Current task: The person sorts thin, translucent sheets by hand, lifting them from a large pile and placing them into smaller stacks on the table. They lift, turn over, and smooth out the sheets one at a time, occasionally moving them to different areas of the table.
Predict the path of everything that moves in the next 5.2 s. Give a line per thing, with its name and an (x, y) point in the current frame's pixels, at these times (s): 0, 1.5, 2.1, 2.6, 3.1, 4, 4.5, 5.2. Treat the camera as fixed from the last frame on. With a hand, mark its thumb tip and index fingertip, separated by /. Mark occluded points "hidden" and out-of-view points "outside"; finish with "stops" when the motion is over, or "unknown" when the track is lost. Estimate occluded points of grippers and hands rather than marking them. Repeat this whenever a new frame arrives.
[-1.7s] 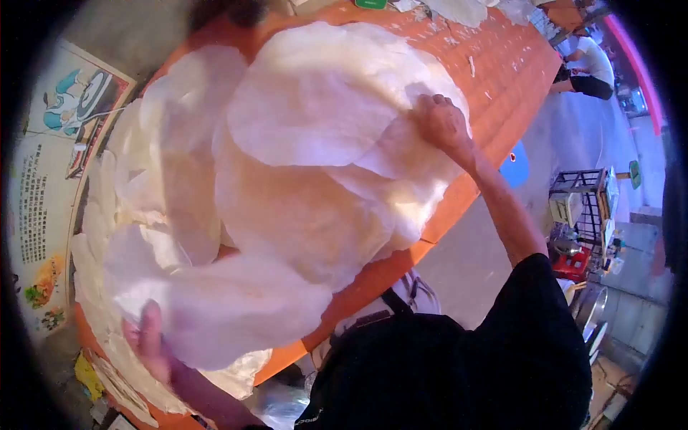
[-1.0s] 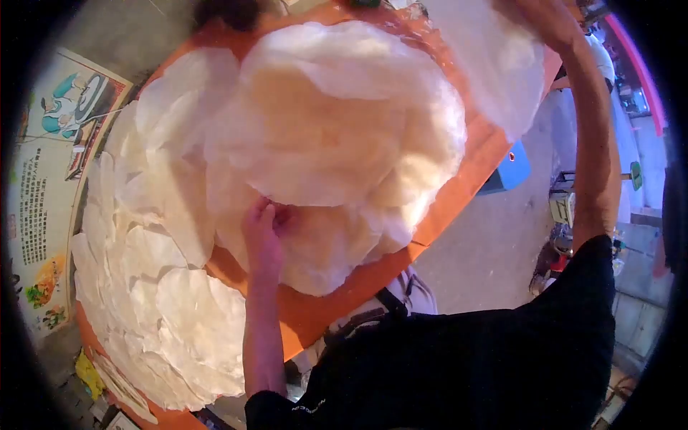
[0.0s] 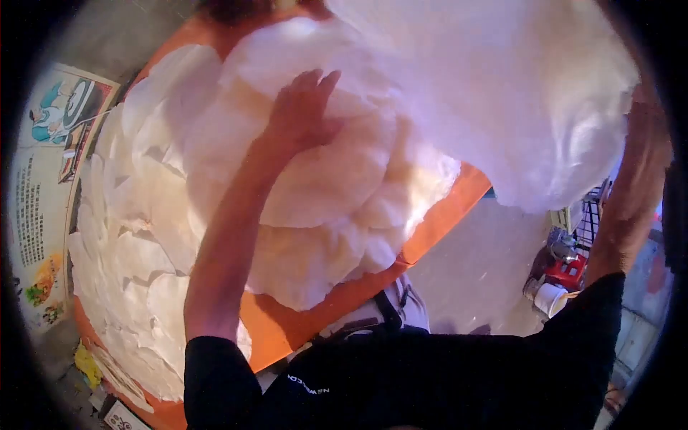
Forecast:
thin translucent round sheet: (505, 97) (341, 136) (341, 136) hidden hidden hidden hidden hidden
thin translucent round sheet: (290, 156) (280, 230) (184, 355) hidden hidden hidden hidden hidden
thin translucent round sheet: hidden (193, 309) (191, 336) (294, 162) (242, 243) (324, 158) stops
thin translucent round sheet: hidden hidden hidden hidden hidden (255, 204) (330, 117) (362, 12)
thin translucent round sheet: hidden hidden hidden hidden hidden (250, 255) (265, 224) (259, 227)
left hand: (333, 117)/(329, 76) (222, 346)/(211, 341) (244, 382)/(250, 380) (213, 344)/(216, 337) (223, 280)/(244, 262) (231, 261)/(237, 258) (235, 277)/(237, 278) (226, 280)/(228, 279)

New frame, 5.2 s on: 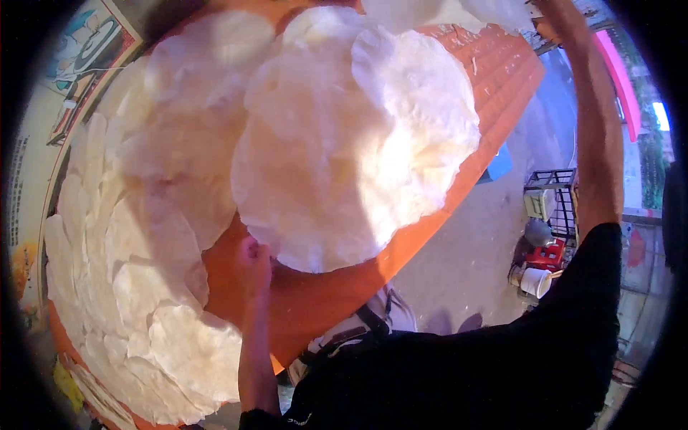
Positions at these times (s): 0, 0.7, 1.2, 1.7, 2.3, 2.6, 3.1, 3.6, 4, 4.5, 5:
thin translucent round sheet: (441, 11) (356, 66) (356, 66) (356, 66) hidden hidden hidden hidden hidden hidden hidden
thin translucent round sheet: (312, 177) (305, 198) stops
thin translucent round sheet: (177, 145) (177, 145) (164, 185) (163, 176) (329, 109) (314, 121) stops
thin translucent round sheet: hidden hidden hidden hidden (210, 146) (216, 140) (196, 130) (202, 256) (219, 302) (264, 200) (387, 103)
thin translucent round sheet: hidden hidden hidden hidden hidden hidden hidden (148, 237) (148, 237) (148, 237) (158, 195)
left hand: (264, 242)/(264, 242) (224, 226)/(217, 217) (214, 233)/(211, 231) (193, 248)/(192, 249) (204, 178)/(200, 177) (215, 172)/(211, 175) (163, 144)/(153, 160) (189, 327)/(185, 317) (232, 367)/(231, 358) (247, 330)/(246, 326) (183, 238)/(178, 232)
right hand: outside (355, 148)/(351, 119) (241, 175)/(247, 165) (189, 140)/(193, 135) (427, 91)/(421, 87) (434, 108)/(443, 100) (376, 166)/(376, 149) (282, 266)/(285, 251) (276, 289)/(282, 276) (334, 163)/(330, 160) (378, 184)/(377, 167)

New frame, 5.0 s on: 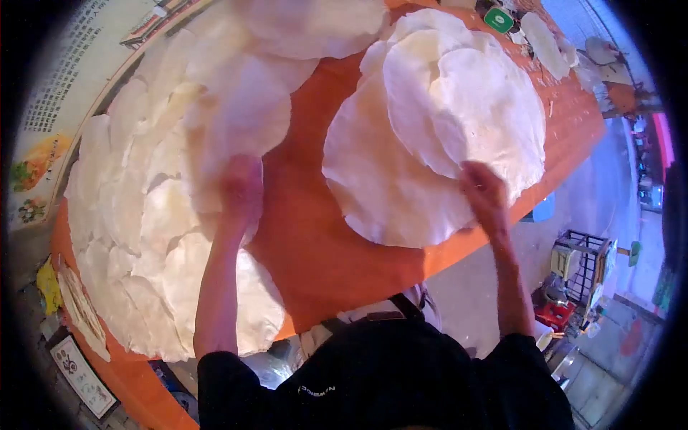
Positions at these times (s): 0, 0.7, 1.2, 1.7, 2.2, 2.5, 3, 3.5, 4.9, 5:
thin translucent round sheet: (242, 118) (361, 88) (453, 72) (453, 72) (453, 72) (453, 72) hidden hidden hidden hidden
thin translucent round sheet: hidden (218, 66) (257, 69) (238, 111) (261, 94) (449, 94) (449, 94) (449, 94) hidden hidden
thin translucent round sheet: hidden hidden (225, 178) (225, 178) (225, 178) (225, 178) (219, 192) (324, 105) (407, 201) (407, 201)
thin translucent round sheet: hidden hidden hidden hidden (210, 289) (210, 289) (210, 289) (185, 291) (289, 245) (291, 246)
left hand: (250, 171)/(246, 163) (274, 185)/(264, 171) (230, 85)/(223, 82) (209, 163)/(208, 154) (224, 170)/(225, 158) (259, 262)/(244, 251) (240, 250)/(223, 243) (189, 314)/(178, 297) (331, 210)/(317, 208) (329, 214)/(312, 208)
right hand: (462, 179)/(464, 164) (447, 44)/(447, 35) (333, 60)/(323, 37) (296, 55)/(290, 52) (278, 115)/(279, 109) (455, 44)/(432, 32) (248, 193)/(251, 180) (240, 122)/(232, 85) (339, 211)/(329, 219) (337, 210)/(326, 220)

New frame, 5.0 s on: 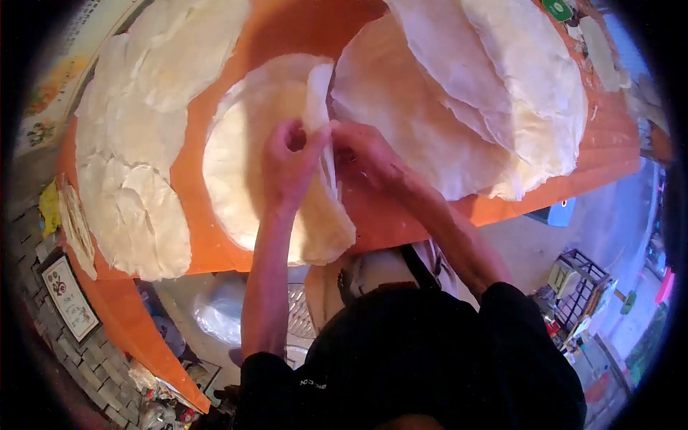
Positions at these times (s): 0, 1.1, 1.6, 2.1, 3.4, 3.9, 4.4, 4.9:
thin translucent round sheet: (274, 161) (270, 161) (273, 163) (371, 104) (525, 43) hidden hidden hidden
thin translucent round sheet: (320, 161) (321, 161) (312, 166) (224, 182) (431, 58) (409, 32) (413, 23) (436, 14)
left hand: (324, 132)/(308, 125) (347, 150)/(321, 137) (323, 150)/(309, 141) (191, 233)/(174, 207) (341, 197)/(343, 180) (353, 64)/(360, 60) (352, 56)/(360, 59) (370, 51)/(359, 43)
right hand: (331, 124)/(318, 135) (325, 124)/(321, 140) (328, 126)/(312, 146) (427, 81)/(427, 94) (514, 102)/(534, 91) (365, 58)/(382, 41) (423, 44)/(426, 44) (389, 41)/(399, 42)

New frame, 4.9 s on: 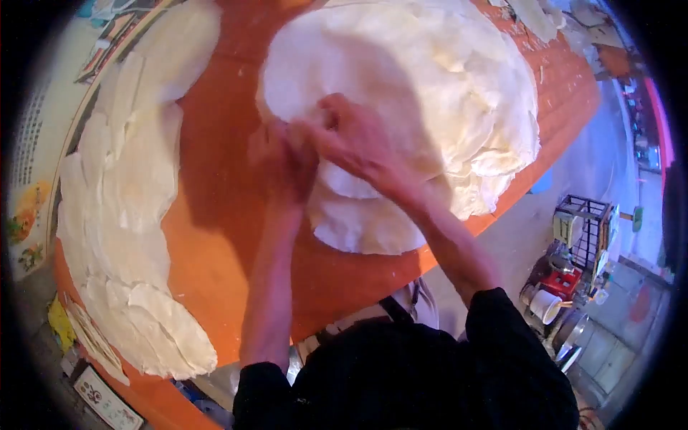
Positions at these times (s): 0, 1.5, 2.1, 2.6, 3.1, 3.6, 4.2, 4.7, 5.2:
thin translucent round sheet: (349, 97) (598, 47) (363, 54) (236, 167) (236, 167) (236, 167) hidden hidden hidden
thin translucent round sheet: (167, 328) (167, 328) (167, 328) (162, 334) (161, 329) (164, 291) (375, 49) stops
thin translucent round sheet: hidden hidden hidden hidden hidden (176, 324) (234, 184) (353, 111) (375, 102)
thin translucent round sheet: hidden hidden hidden (124, 279) (124, 279) (124, 279) (137, 212) (156, 160) (179, 226)
left hand: (303, 134)/(289, 130) (388, 124)/(371, 82) (214, 288)/(188, 277) (204, 335)/(188, 333) (167, 353)/(162, 352) (158, 340)/(159, 340) (206, 300)/(202, 296) (157, 204)/(153, 197) (214, 299)/(210, 293)

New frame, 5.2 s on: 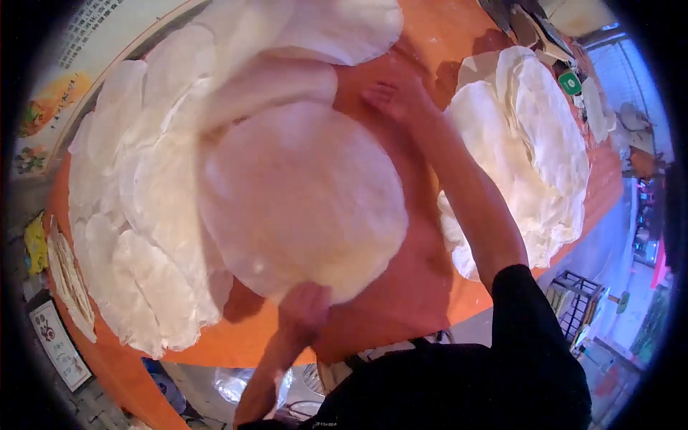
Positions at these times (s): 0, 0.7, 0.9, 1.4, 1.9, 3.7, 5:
thin translucent round sheet: (301, 204) (331, 222) (338, 226) (372, 246) (530, 158) hidden hidden
thin translucent round sheet: (344, 27) (341, 15) (341, 14) (531, 120) hidden hidden hidden
thin translucent round sheet: (274, 86) (274, 86) (274, 86) (274, 86) (274, 86) (484, 96) (526, 145)
thin translucent round sheet: hidden hidden (250, 25) (250, 25) (250, 25) (250, 25) (557, 152)
thin translucent round sheet: hidden hidden hidden hidden hidden (187, 53) (406, 279)
left hand: (323, 299)/(324, 292) (353, 320)/(353, 311) (355, 324)/(356, 313) (400, 326)/(408, 318) (452, 314)/(457, 292) (186, 82)/(192, 71) (422, 323)/(435, 304)
right hand: (387, 61)/(375, 72) (348, 27)/(356, 29) (376, 20)/(382, 19) (567, 176)/(571, 168) (602, 217)/(588, 197) (573, 129)/(566, 117) (597, 236)/(592, 224)

